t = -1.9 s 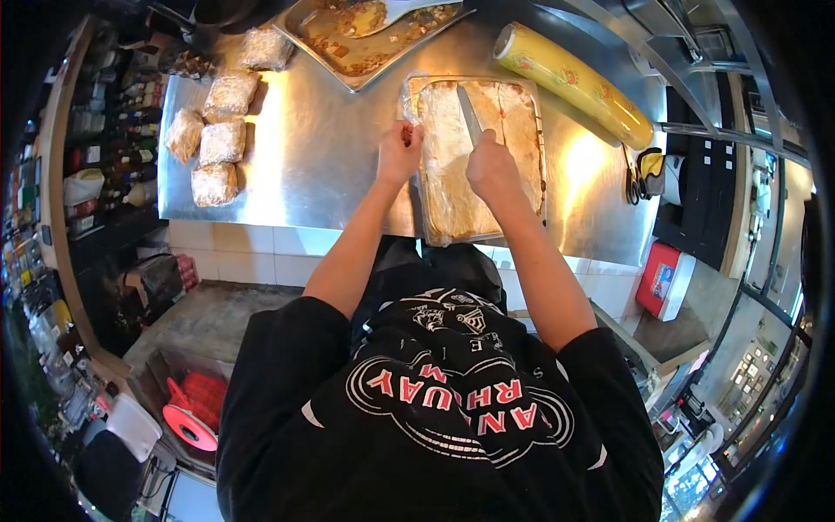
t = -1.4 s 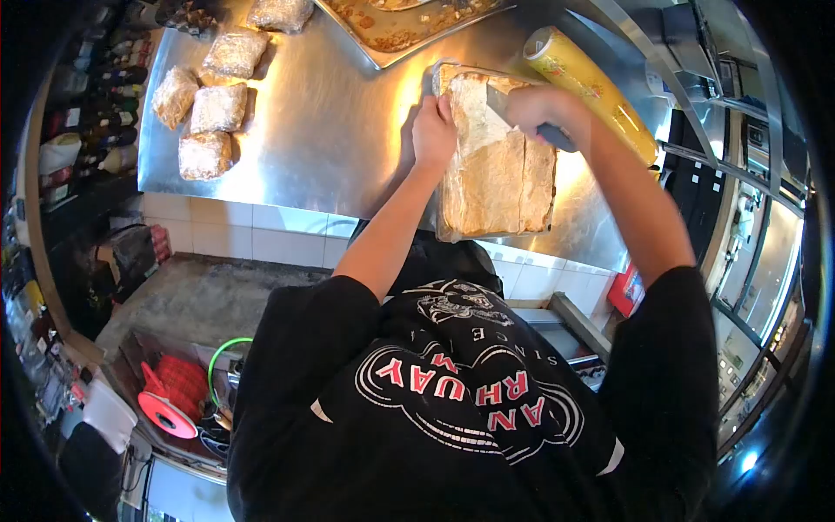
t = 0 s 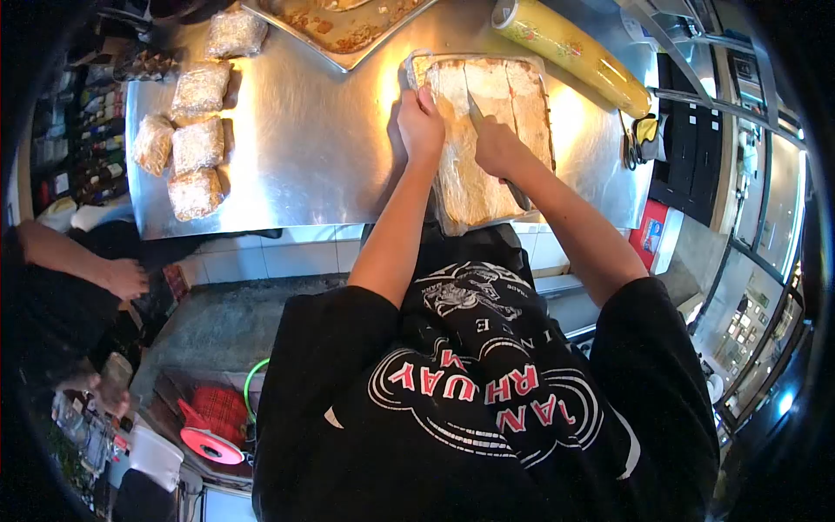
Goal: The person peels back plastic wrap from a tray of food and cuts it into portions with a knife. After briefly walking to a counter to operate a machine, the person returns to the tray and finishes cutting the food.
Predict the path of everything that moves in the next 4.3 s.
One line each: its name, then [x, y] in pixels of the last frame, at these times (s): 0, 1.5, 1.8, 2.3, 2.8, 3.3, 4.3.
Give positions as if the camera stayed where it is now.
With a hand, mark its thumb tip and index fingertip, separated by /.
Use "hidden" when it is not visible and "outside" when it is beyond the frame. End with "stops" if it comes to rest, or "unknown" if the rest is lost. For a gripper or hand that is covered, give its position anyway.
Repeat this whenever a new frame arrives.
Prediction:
kitchen knife with dark handle: [480, 125] [504, 106] [495, 104] [487, 129] [490, 132] [500, 146] [490, 145]
metal tray of baked food with white topping: [481, 141] [496, 125] [488, 122] stops
left hand: [425, 87]/[424, 98] [431, 70]/[427, 82] stops
right hand: [485, 139]/[490, 136] [512, 116]/[520, 132] [515, 123]/[522, 132] [497, 139]/[499, 132] [502, 153]/[503, 156] [514, 166]/[515, 164] [506, 159]/[507, 154]

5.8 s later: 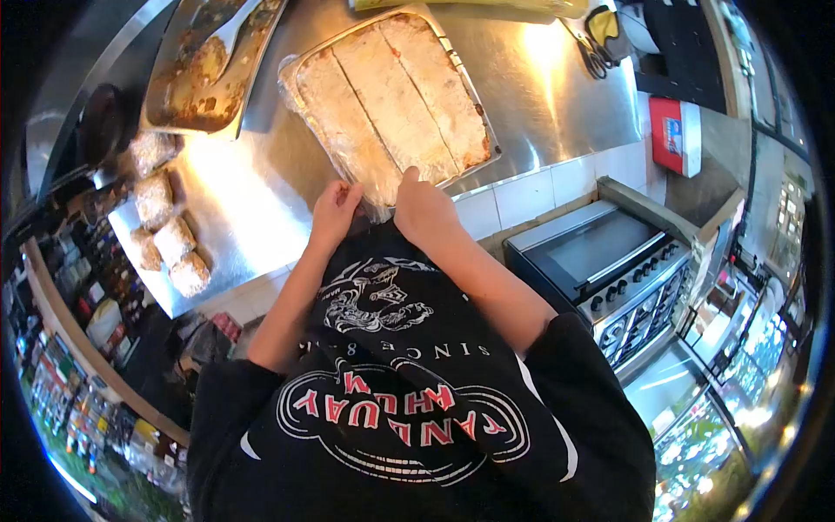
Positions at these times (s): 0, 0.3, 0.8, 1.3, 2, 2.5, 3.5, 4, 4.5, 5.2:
kitchen knife with dark handle: [402, 172] [395, 160] [394, 167] [374, 166] [392, 175] [404, 186] [406, 194] [404, 199] [408, 200] [472, 191]
metal tray of baked food with white topping: [391, 110] [391, 110] [383, 115] [369, 115] [366, 121] [366, 119] [369, 115] [367, 117] [370, 116] [372, 112]
sheet of clear plastic wrap: [335, 141] [331, 148] [319, 127] stops
left hand: [360, 181]/[355, 192] [346, 186]/[347, 194] [342, 160]/[343, 166] [326, 151]/[332, 156] [326, 152]/[332, 160] [327, 154]/[335, 161] [327, 156]/[335, 164] [325, 157]/[333, 165] [328, 156]/[336, 166] [315, 125]/[322, 135]
right hand: [408, 191]/[415, 185] [407, 178]/[413, 176] [412, 195]/[418, 185] [387, 196]/[396, 187] [402, 190]/[408, 184] [418, 202]/[425, 196] [420, 209]/[431, 203] [411, 213]/[420, 206] [425, 209]/[434, 203] [480, 211]/[491, 218]

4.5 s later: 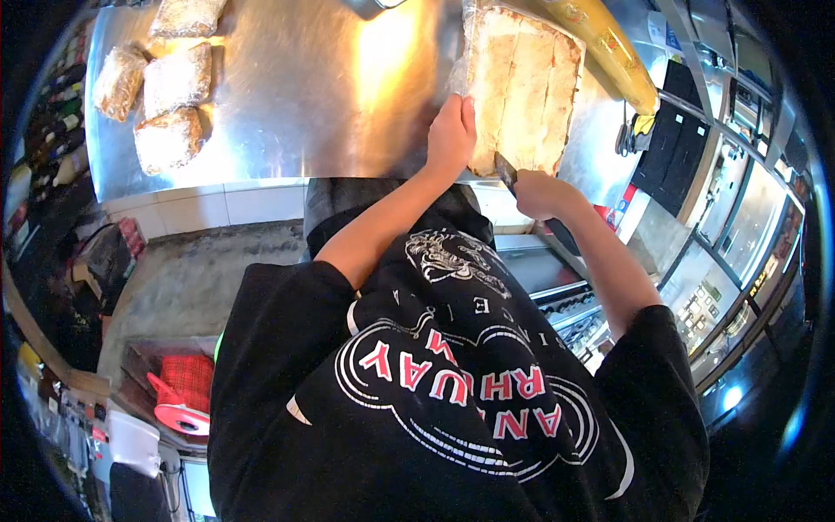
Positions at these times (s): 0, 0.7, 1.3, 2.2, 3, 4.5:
kitchen knife with dark handle: [511, 179] [585, 204] [581, 183] [561, 154] [591, 142] [485, 120]
metal tray of baked food with white topping: [522, 94] [531, 94] [557, 110] [527, 103] [510, 102] [495, 99]
left hand: [470, 98]/[463, 109] [480, 64]/[465, 74] [420, 150]/[413, 155] [445, 127]/[438, 112] [412, 88]/[399, 73] [407, 108]/[411, 114]
right hand: [532, 196]/[531, 193] [588, 221]/[584, 228] [581, 200]/[576, 196] [572, 181]/[569, 170] [589, 161]/[588, 149] [490, 151]/[494, 138]

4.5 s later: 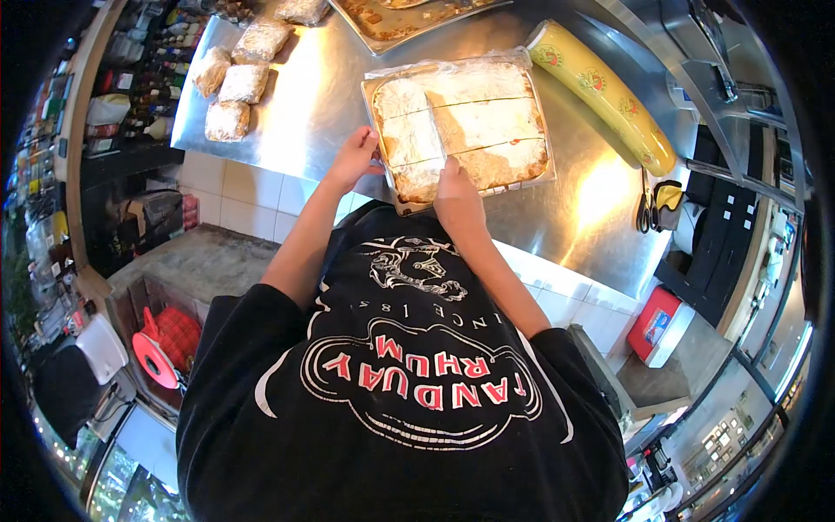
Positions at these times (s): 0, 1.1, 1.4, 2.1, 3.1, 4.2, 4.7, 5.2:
kitchen knife with dark handle: [441, 144] [500, 128] [498, 130] [495, 128] [491, 128] [433, 121] stops
left hand: [377, 129]/[384, 137] [344, 229]/[346, 231] [343, 239]/[345, 240] [345, 240]/[345, 242] [419, 64]/[417, 51] [401, 52]/[401, 43] [358, 137]/[363, 133] [373, 149]/[382, 150]
right hand: [444, 173]/[451, 162] [505, 162]/[508, 151] [500, 156]/[505, 153] [500, 159]/[503, 151] [498, 163]/[503, 153] [440, 159]/[447, 147] stops

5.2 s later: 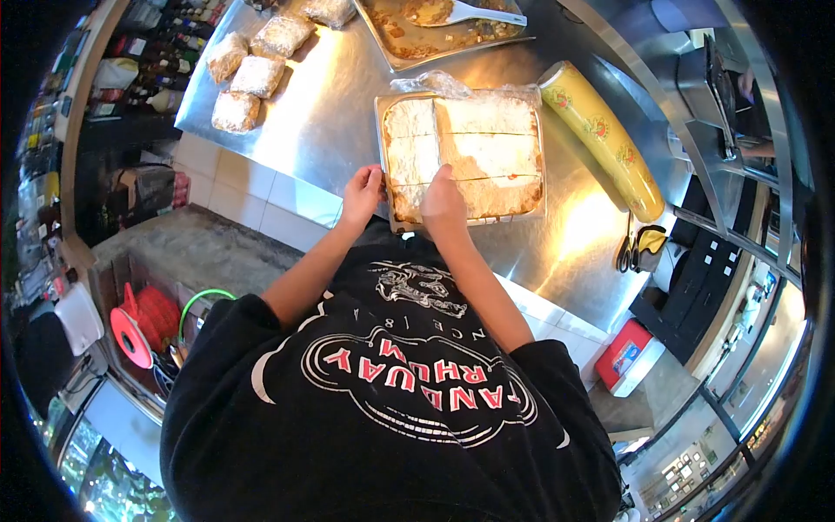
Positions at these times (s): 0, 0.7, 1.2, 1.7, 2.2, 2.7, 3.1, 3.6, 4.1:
kitchen knife with dark handle: [438, 146] [499, 156] [501, 159] [495, 153] stops
sheet of clear plastic wrap: [447, 87] [447, 87] [447, 87] [487, 87] [464, 83] stops
left hand: [377, 166]/[385, 167] [316, 259]/[317, 258] [406, 144]/[407, 129] [481, 78]/[469, 74] [416, 77]/[421, 62] [315, 240]/[313, 236] [318, 258]/[316, 253] [320, 259]/[317, 254] [326, 247]/[324, 242]
right hand: [438, 181]/[444, 176] [498, 181]/[504, 180] [499, 184]/[506, 182] [494, 185]/[500, 177] [493, 178]/[496, 173] stops

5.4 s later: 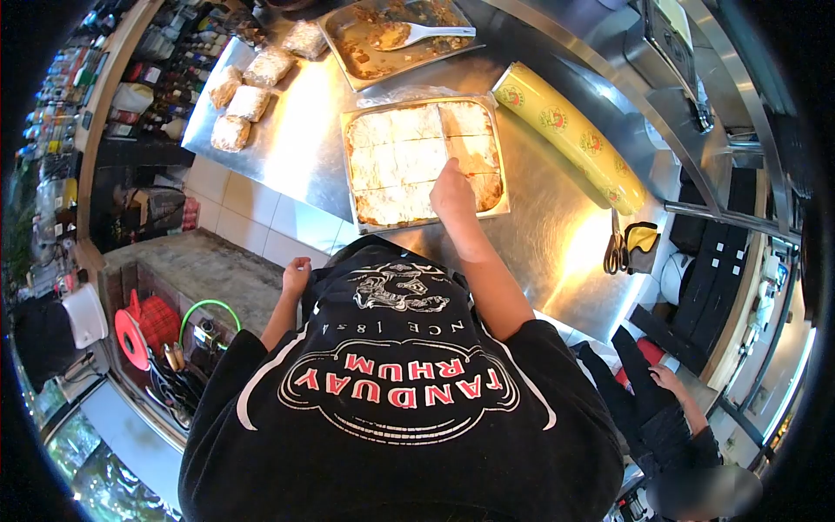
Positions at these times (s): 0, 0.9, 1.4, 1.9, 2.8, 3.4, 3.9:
kitchen knife with dark handle: [446, 145] [446, 145] [445, 142] [446, 143] [436, 106] [446, 118] [451, 144]
left hand: [307, 260]/[306, 256] [304, 266]/[303, 263] [308, 262]/[307, 260] [316, 225]/[318, 223] [337, 153]/[342, 155] stops
right hand: [446, 173]/[452, 168] [446, 178]/[453, 166] [447, 174]/[455, 164] [449, 170]/[458, 162] [453, 105]/[461, 107] [459, 119]/[466, 124] [462, 158]/[470, 160]

